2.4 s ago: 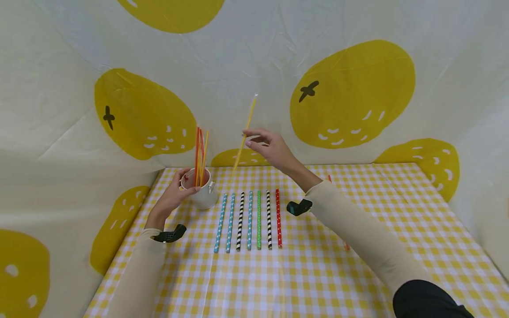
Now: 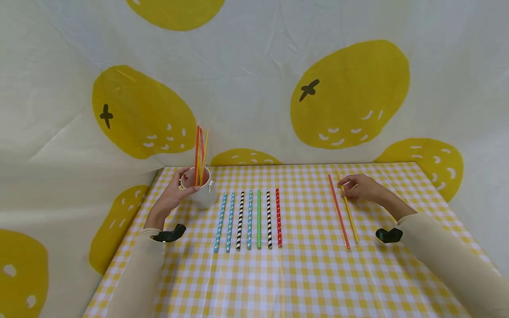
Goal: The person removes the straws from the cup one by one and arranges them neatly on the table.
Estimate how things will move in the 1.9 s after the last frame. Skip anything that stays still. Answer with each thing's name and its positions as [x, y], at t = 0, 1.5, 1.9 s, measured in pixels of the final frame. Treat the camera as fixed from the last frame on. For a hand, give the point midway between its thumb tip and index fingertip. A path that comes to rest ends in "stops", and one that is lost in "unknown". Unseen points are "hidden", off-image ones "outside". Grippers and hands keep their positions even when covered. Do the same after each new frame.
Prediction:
right hand: [346, 190] [344, 187] [342, 175]

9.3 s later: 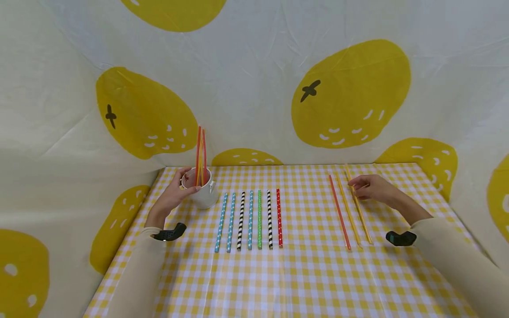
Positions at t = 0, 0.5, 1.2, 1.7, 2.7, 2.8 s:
right hand: [357, 189] [356, 193] [355, 191] [355, 183] [309, 163] [302, 161]

